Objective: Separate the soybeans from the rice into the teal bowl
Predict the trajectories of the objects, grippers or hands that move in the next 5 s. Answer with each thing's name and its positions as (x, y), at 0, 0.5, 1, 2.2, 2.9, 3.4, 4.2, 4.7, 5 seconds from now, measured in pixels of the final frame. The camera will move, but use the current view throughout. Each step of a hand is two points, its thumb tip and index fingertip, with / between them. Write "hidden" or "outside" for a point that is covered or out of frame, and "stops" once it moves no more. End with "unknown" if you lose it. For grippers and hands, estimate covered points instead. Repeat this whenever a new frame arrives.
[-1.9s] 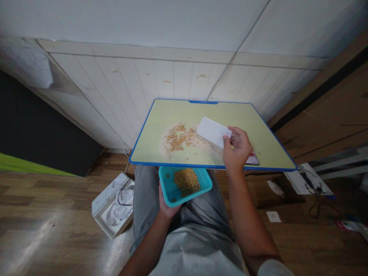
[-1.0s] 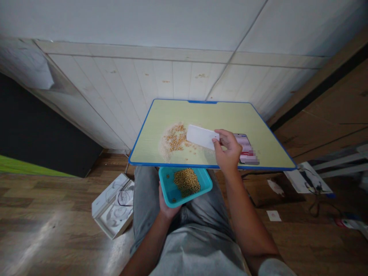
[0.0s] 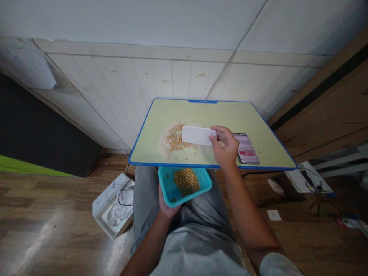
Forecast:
white plastic scraper card: (199, 136) (199, 137) (198, 141) (199, 143) (198, 150) (195, 151) (189, 152) (191, 154) (193, 155)
right hand: (211, 136)/(208, 129) (211, 138)/(209, 132) (210, 141)/(209, 135) (210, 143)/(210, 137) (210, 147)/(211, 142) (207, 149)/(208, 144) (200, 150)/(200, 145) (203, 152)/(203, 146) (205, 152)/(206, 147)

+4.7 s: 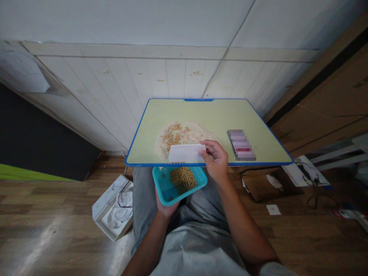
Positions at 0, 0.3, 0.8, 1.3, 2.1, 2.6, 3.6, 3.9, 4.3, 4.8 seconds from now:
white plastic scraper card: (187, 153) (189, 154) (200, 145) (195, 150) (210, 147) (208, 147) (204, 148) (201, 150) (194, 151) (190, 155)
right hand: (199, 150)/(198, 145) (201, 151)/(202, 146) (212, 147)/(214, 142) (207, 151)/(208, 145) (221, 147)/(224, 142) (220, 148)/(223, 143) (215, 148)/(218, 144) (212, 150)/(215, 145) (206, 151)/(208, 146) (202, 152)/(202, 147)

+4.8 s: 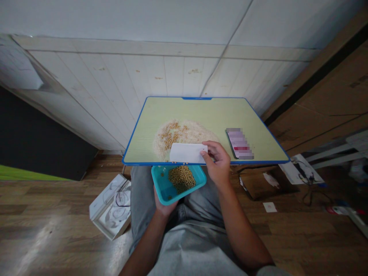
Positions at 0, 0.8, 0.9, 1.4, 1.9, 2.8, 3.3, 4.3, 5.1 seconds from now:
white plastic scraper card: (189, 153) (184, 154) (187, 153) (193, 147) (209, 136) (203, 138) (202, 139) (198, 142) (192, 147)
right hand: (200, 151)/(201, 146) (197, 151)/(196, 146) (199, 151)/(200, 145) (204, 149)/(205, 142) (219, 140)/(222, 134) (215, 141)/(216, 135) (213, 142)/(214, 136) (209, 143)/(210, 138) (204, 147)/(204, 141)

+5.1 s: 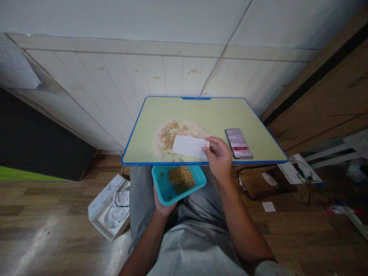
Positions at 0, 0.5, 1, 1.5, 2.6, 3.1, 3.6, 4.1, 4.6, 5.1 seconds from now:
white plastic scraper card: (191, 147) (189, 150) (187, 152) (189, 150) (186, 150) (185, 149) (190, 148) (202, 140) (198, 137) (196, 138)
right hand: (203, 147)/(203, 141) (200, 149)/(201, 143) (199, 151)/(199, 145) (201, 149)/(202, 143) (198, 150)/(199, 144) (196, 150)/(196, 144) (201, 150)/(201, 143) (212, 142)/(213, 137) (208, 139)/(209, 133) (207, 141)/(208, 134)

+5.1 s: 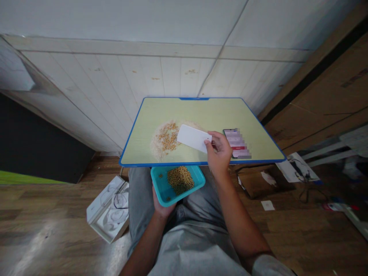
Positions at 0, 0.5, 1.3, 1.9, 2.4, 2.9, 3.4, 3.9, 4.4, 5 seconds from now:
white plastic scraper card: (194, 139) (193, 141) (193, 144) (198, 144) (196, 150) (189, 151) (188, 148) (184, 147) (183, 150) (183, 150)
right hand: (205, 141)/(206, 135) (204, 142)/(204, 136) (205, 145)/(205, 138) (210, 145)/(212, 140) (208, 148)/(210, 143) (201, 150)/(202, 144) (199, 148)/(200, 142) (195, 146)/(196, 140) (195, 149)/(195, 142) (195, 149)/(194, 143)

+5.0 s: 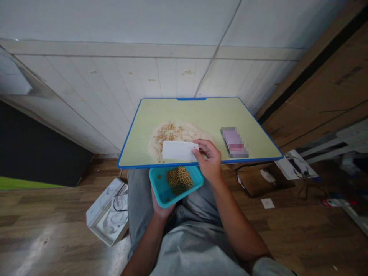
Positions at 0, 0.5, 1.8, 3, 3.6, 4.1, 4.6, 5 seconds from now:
white plastic scraper card: (181, 151) (178, 153) (175, 156) (201, 136) (196, 138) (196, 129) (190, 133) (183, 137)
right hand: (191, 149)/(191, 143) (189, 151)/(189, 145) (186, 153)/(185, 147) (211, 139)/(213, 133) (207, 139)/(207, 132) (206, 130)/(206, 124) (201, 133)/(199, 125) (195, 136)/(193, 129)

